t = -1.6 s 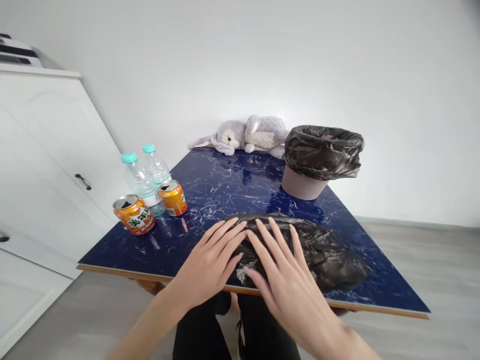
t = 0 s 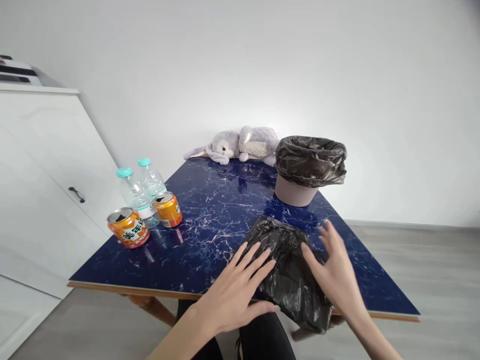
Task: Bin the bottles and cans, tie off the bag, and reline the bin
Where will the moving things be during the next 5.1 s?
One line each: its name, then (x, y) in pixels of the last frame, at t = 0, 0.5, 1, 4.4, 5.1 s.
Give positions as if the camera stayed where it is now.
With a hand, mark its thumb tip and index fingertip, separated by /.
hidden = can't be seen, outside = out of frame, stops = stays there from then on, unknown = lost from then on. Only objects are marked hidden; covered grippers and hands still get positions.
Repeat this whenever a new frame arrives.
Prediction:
loose black trash bag: (289, 270) (287, 274) (296, 260) (336, 234) (336, 234)
left hand: (278, 311)/(280, 262) (256, 293)/(267, 284) (258, 245)/(261, 226) (238, 241)/(239, 241) (240, 239)/(240, 239)
right hand: (303, 240)/(321, 218) (324, 301)/(297, 281) (273, 286)/(271, 252) unknown

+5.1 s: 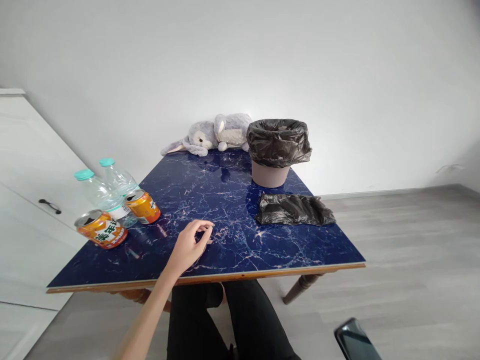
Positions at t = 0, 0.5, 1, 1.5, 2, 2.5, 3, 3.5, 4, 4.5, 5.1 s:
black smartphone: hidden (323, 326) (318, 319) (316, 318) (316, 319) (316, 316) (316, 317) (321, 314) stops

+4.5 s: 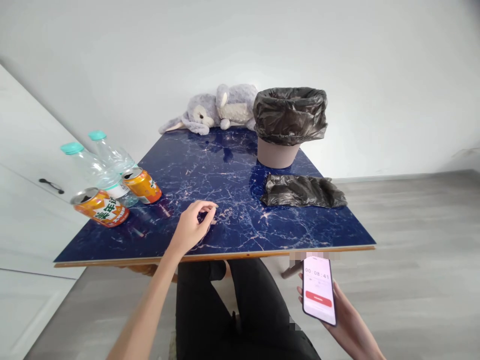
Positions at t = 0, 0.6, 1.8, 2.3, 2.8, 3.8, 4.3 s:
right hand: (334, 279)/(313, 271) (333, 280)/(312, 275) (329, 280)/(310, 277) (323, 287)/(312, 274) (322, 288)/(310, 275) (328, 317)/(314, 277) (329, 317)/(316, 277)

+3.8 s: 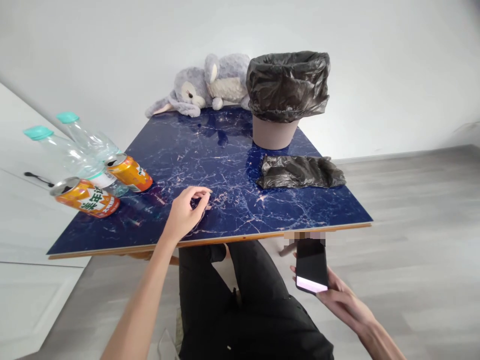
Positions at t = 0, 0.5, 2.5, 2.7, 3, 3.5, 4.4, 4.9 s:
small bin with black liner: (283, 100) (283, 100) (283, 100) (283, 100) (283, 100) (283, 100) (283, 100) (266, 109)
left hand: (209, 196)/(211, 194) (210, 195)/(211, 194) (202, 199)/(206, 198) (200, 199)/(205, 200) (199, 198)/(204, 198) (197, 198)/(203, 200) (169, 199)/(176, 200) (173, 205)/(179, 207)

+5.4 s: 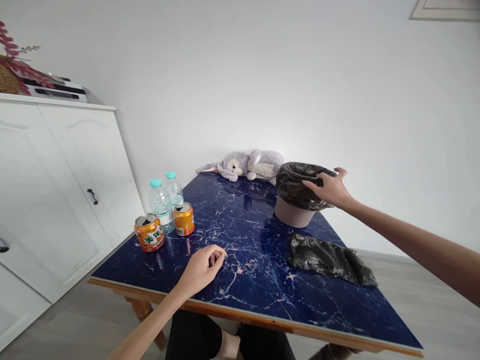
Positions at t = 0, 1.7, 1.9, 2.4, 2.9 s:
clear plastic bottle with teal cap: (161, 206) (153, 194) (133, 143) (283, 130) (257, 178)
left hand: (226, 255)/(226, 260) (147, 162)/(124, 151) (149, 129)/(95, 89) (295, 110)/(275, 61) (266, 178)/(265, 168)

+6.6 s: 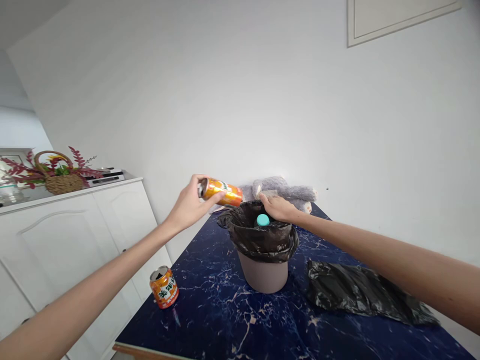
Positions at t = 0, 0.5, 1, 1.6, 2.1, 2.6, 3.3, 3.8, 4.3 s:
orange soda can: (222, 192) (245, 219) (246, 230) stops
orange soda can with green lettering: (164, 287) (164, 287) (164, 287) (177, 280) (239, 205) (259, 210) (258, 214) stops
left hand: (223, 193)/(211, 181) (255, 222)/(254, 208) (189, 241)/(187, 229) (178, 270)/(181, 257) (238, 212)/(235, 184) (261, 211)/(263, 194) (220, 276)/(219, 269) (222, 295)/(223, 286) (226, 299)/(229, 291)

